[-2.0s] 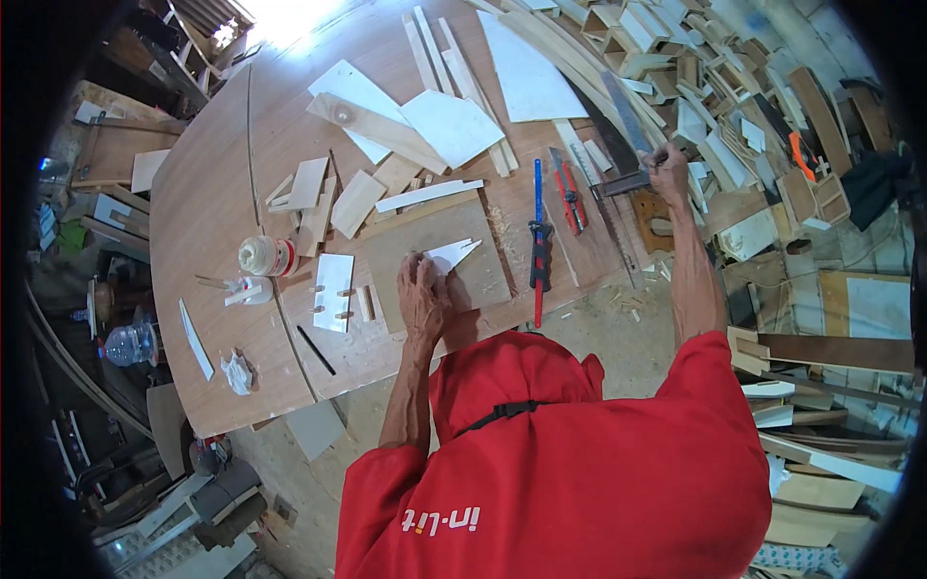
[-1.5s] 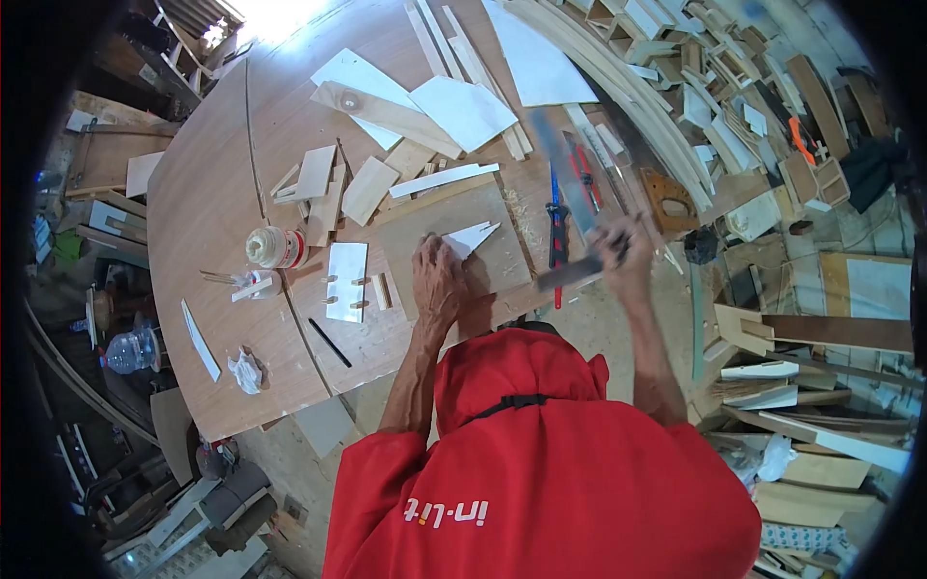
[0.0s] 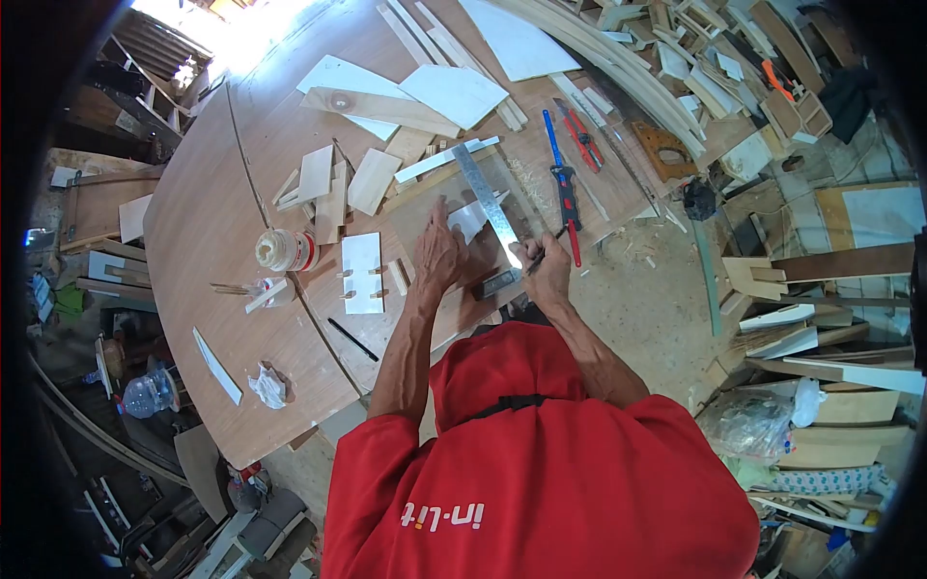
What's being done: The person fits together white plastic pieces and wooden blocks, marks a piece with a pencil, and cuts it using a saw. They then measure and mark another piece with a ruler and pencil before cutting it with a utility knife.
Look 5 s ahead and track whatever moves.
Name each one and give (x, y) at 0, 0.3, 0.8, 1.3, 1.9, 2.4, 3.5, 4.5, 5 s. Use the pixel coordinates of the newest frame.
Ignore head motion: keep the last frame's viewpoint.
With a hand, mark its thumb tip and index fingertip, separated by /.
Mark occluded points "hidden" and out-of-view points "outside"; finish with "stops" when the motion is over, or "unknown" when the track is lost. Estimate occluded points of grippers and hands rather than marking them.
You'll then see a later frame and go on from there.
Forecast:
metal try square with dark handle: (497, 221) (521, 212) (507, 231) (500, 247) stops
dark pencil: (546, 249) (569, 247) (560, 258) (552, 276) (560, 282) (559, 283) (532, 230) (513, 220) (543, 205)
white pointed plastic piece: (471, 219) (475, 214) (476, 214) (485, 207) stops
left hand: (458, 229)/(443, 199) (459, 232)/(448, 201) (466, 219)/(457, 190) (485, 235)/(480, 206) stops
right hand: (513, 245)/(531, 253) (535, 241)/(554, 253) (527, 254)/(542, 262) (523, 278)/(535, 280) (533, 281)/(543, 288) (531, 282)/(541, 289) (521, 214)/(514, 212) (501, 208)/(499, 208) (533, 205)/(539, 218)

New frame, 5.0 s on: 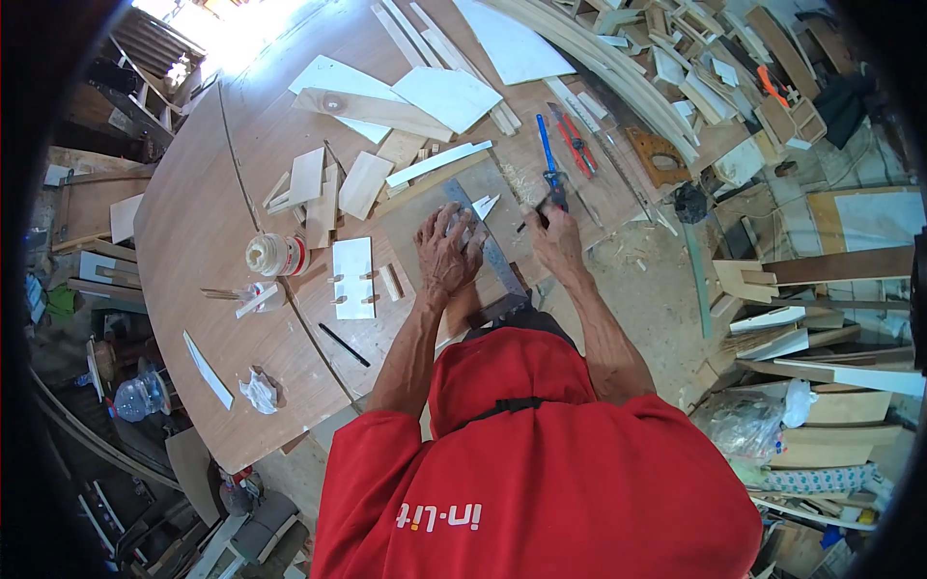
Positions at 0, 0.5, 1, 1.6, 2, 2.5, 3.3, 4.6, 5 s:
metal try square with dark handle: (492, 252) (491, 251) (490, 247) (487, 245) (486, 245) (496, 255) (502, 267) (517, 241) (621, 157)
dark pencil: (536, 211) (601, 143) (619, 144) (534, 191) (471, 230) (396, 281) (358, 257) stops
steel ruler: (618, 168) (615, 155) (612, 143) (619, 139) (529, 202) (401, 302) (390, 275) (388, 285) (388, 285)
left hand: (481, 239)/(468, 212) (481, 239)/(468, 212) (481, 237)/(469, 211) (481, 239)/(468, 213) (483, 238)/(470, 214) (477, 234)/(463, 209) (488, 241)/(472, 210) (468, 233)/(449, 207) (476, 236)/(462, 212)
right hand: (526, 212)/(531, 224) (599, 153)/(611, 159) (616, 164)/(626, 158) (626, 155)/(636, 157) (484, 164)/(484, 164) (400, 261)/(394, 269) (379, 236)/(358, 236) (547, 279)/(546, 282) (648, 188)/(648, 189)

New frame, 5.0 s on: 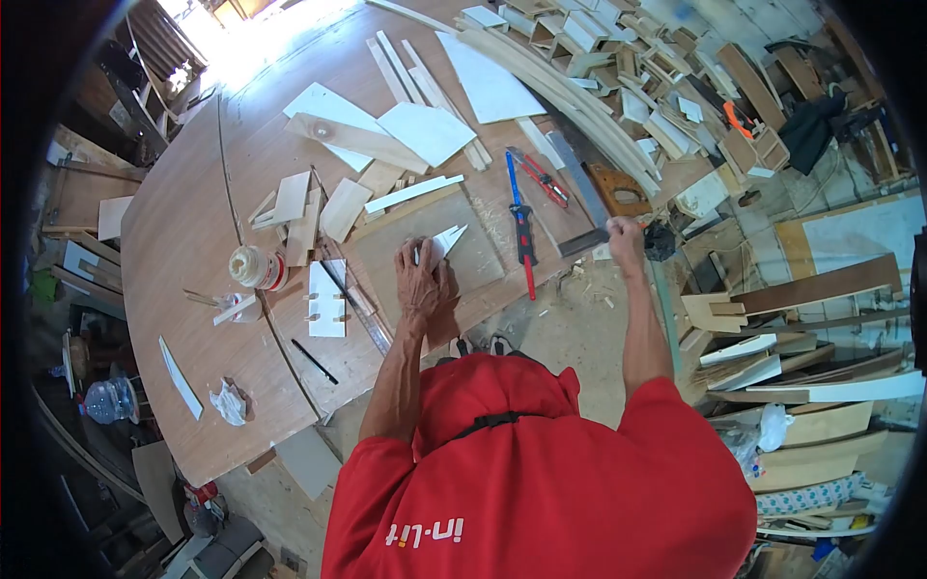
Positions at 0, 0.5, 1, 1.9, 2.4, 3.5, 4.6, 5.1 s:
metal try square with dark handle: (584, 191) (590, 158) stops
blue-bladed hand saw with red and black handle: (521, 221) (521, 221) (521, 219) (511, 265) (512, 271) (502, 255) (504, 258) (507, 264)
white pointed plastic piece: (443, 242) (446, 241) (462, 234) (483, 226) stops
left hand: (444, 262)/(432, 239) (442, 258)/(433, 239) (454, 251)/(448, 233) (482, 247)/(475, 219) (482, 250)/(478, 222) (481, 248)/(481, 223) (481, 251)/(481, 224) (480, 249)/(477, 230)
right hand: (609, 220)/(610, 221) (614, 180)/(614, 184) (523, 243)/(537, 224) (519, 299)/(522, 257) (519, 304)/(521, 261) (508, 308)/(510, 255) (515, 306)/(513, 259) (519, 319)/(518, 264)

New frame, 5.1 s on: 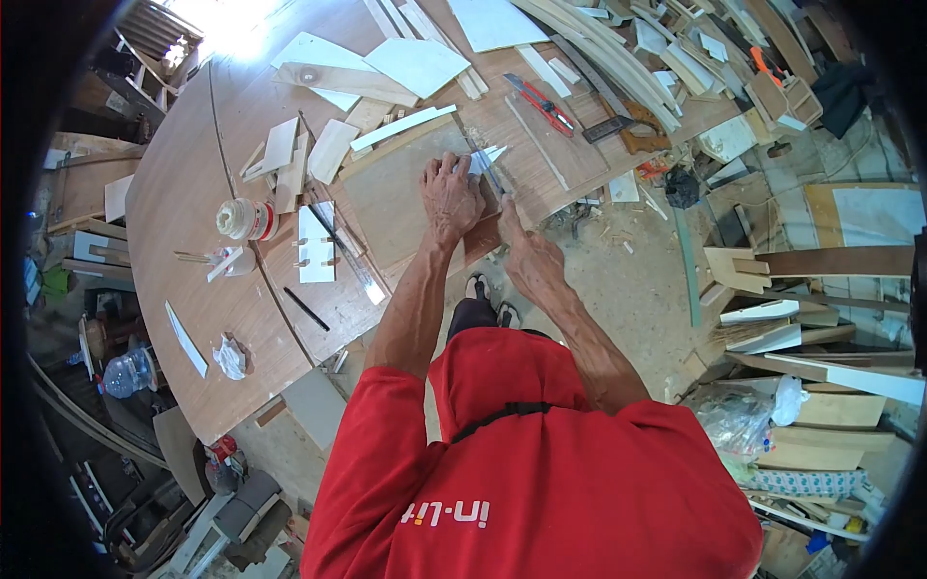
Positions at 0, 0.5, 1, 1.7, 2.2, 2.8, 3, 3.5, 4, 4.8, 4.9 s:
blue-bladed hand saw with red and black handle: (503, 197) (501, 189) (495, 179) (501, 196) (492, 176) (492, 174) (502, 194) (494, 177) (495, 177) (500, 190) (497, 186)
white pointed plastic piece: (482, 161) (482, 161) (483, 161) (482, 162) (482, 161) (481, 162) (481, 161) (466, 171) (479, 162) stops
left hand: (474, 182)/(470, 161) (472, 180)/(470, 157) (475, 183)/(471, 162) (472, 182)/(470, 157) (473, 183)/(469, 158) (474, 181)/(469, 157) (473, 182)/(469, 157) (461, 188)/(430, 140) (473, 185)/(471, 164) stops
right hand: (516, 258)/(515, 197) (513, 248)/(513, 190) (508, 238)/(508, 182) (515, 250)/(515, 193) (505, 235)/(504, 176) (509, 236)/(504, 178) (517, 249)/(514, 195) (505, 245)/(507, 181) (509, 234)/(505, 182) (516, 239)/(511, 191) (512, 235)/(510, 188)

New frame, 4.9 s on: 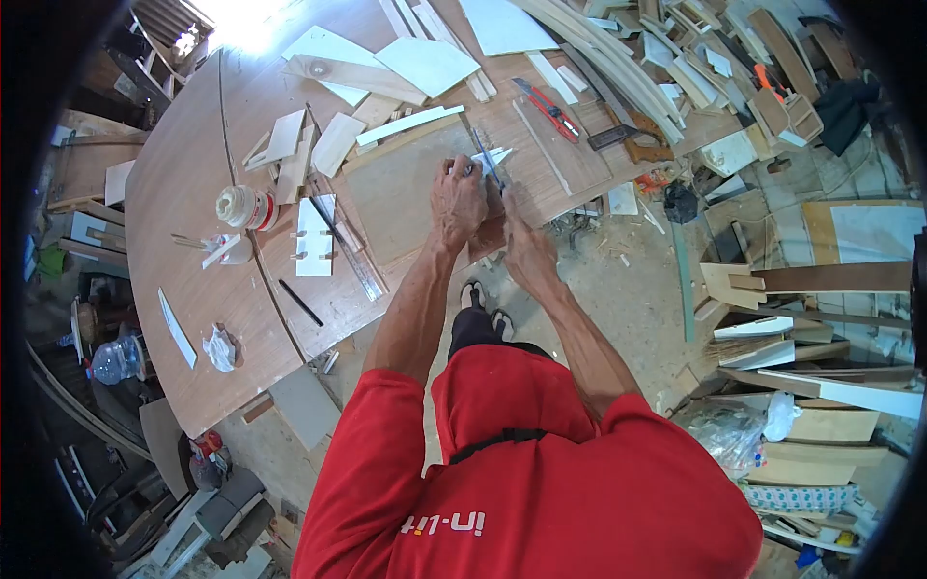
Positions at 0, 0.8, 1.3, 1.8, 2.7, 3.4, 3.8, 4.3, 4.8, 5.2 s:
blue-bladed hand saw with red and black handle: (501, 187) (509, 201) (514, 208) (500, 184) (502, 186) (513, 206) (514, 206) (496, 179) (517, 213) (519, 215)
right hand: (514, 237)/(514, 189) (524, 251)/(520, 198) (527, 262)/(524, 210) (515, 233)/(511, 187) (518, 236)/(517, 186) (529, 263)/(525, 207) (530, 256)/(523, 208) (516, 234)/(508, 180) (530, 267)/(529, 217) (525, 252)/(536, 249)

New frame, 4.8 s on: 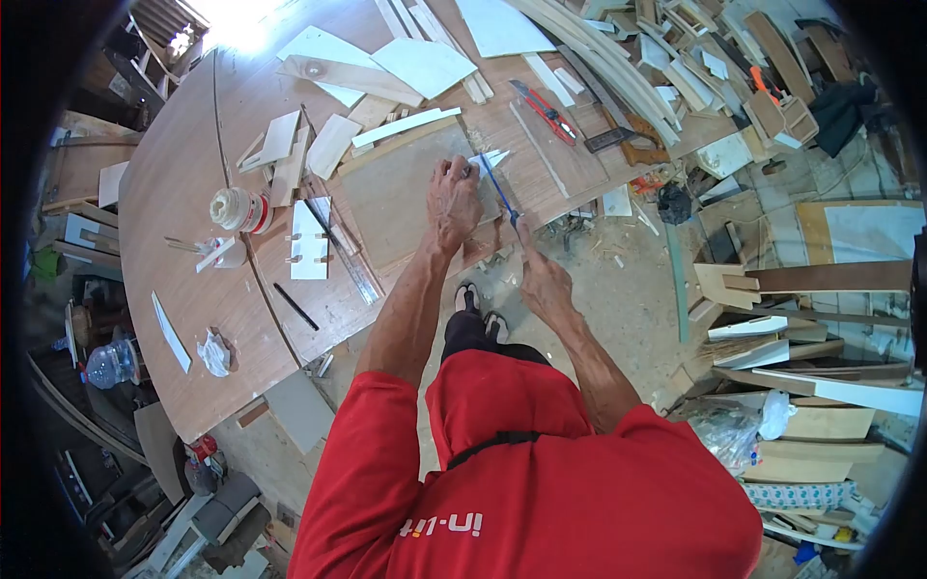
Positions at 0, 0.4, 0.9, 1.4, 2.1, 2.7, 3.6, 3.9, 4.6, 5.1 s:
blue-bladed hand saw with red and black handle: (514, 216) (516, 218) (505, 203) (502, 196) (512, 216) (514, 222) (501, 205) (502, 208) (506, 217) (501, 208)
left hand: (471, 192)/(476, 168) (470, 192)/(476, 168) (474, 196)/(476, 171) (476, 195)/(476, 171) (469, 191)/(476, 168) (473, 196)/(480, 176) (475, 206)/(480, 182) stops
right hand: (527, 270)/(526, 220) (522, 255)/(533, 252) (511, 236)/(522, 236) (508, 225)/(516, 220) (518, 247)/(527, 239) (522, 256)/(531, 241) (508, 237)/(516, 225) (507, 235)/(516, 228) (512, 248)/(521, 241) (507, 236)/(515, 226)

